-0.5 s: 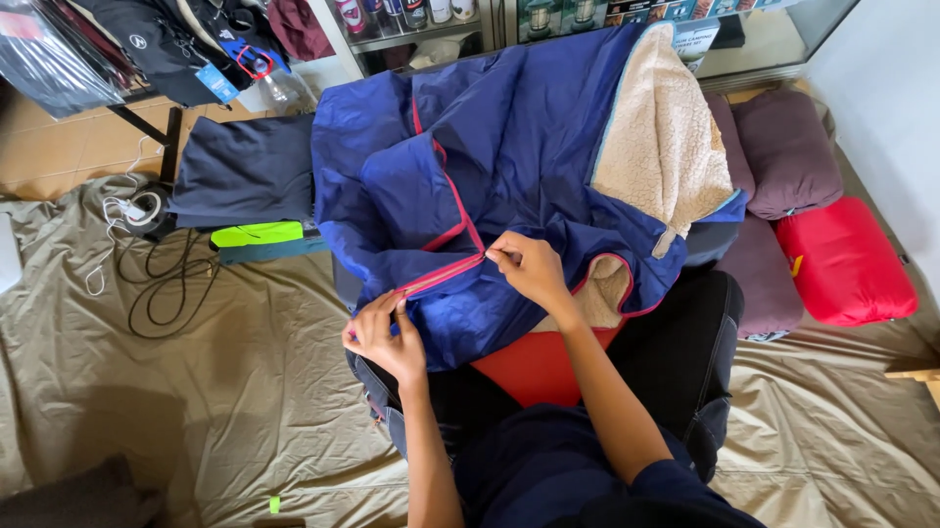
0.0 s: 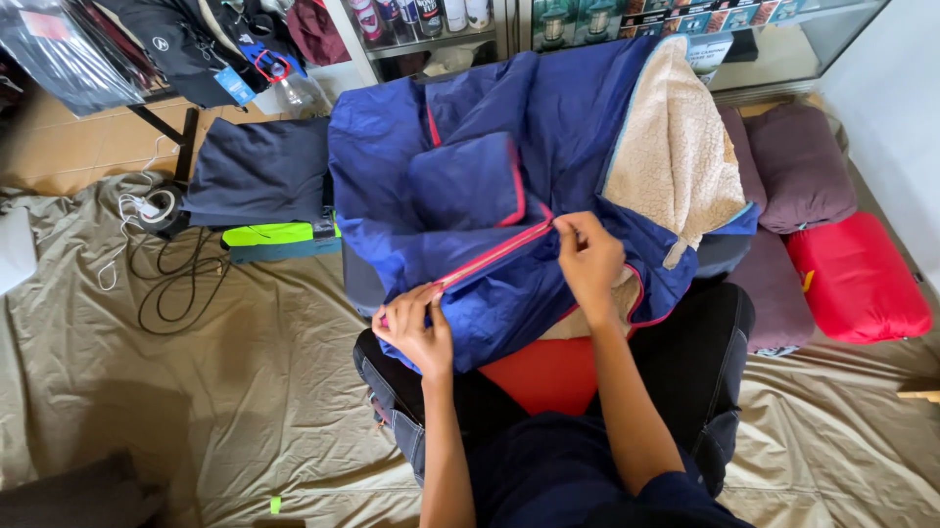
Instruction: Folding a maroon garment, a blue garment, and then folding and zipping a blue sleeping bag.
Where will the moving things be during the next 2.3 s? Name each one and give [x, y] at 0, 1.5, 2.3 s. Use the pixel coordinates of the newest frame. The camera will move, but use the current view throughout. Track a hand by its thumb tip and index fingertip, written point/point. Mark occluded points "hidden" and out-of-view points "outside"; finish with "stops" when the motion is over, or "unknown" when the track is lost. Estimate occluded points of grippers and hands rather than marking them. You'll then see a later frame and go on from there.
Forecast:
left hand: [439, 286]/[442, 289] [475, 291]/[471, 301] [541, 284]/[521, 262]
right hand: [560, 219]/[561, 225] [567, 229]/[570, 232] [563, 248]/[564, 251]

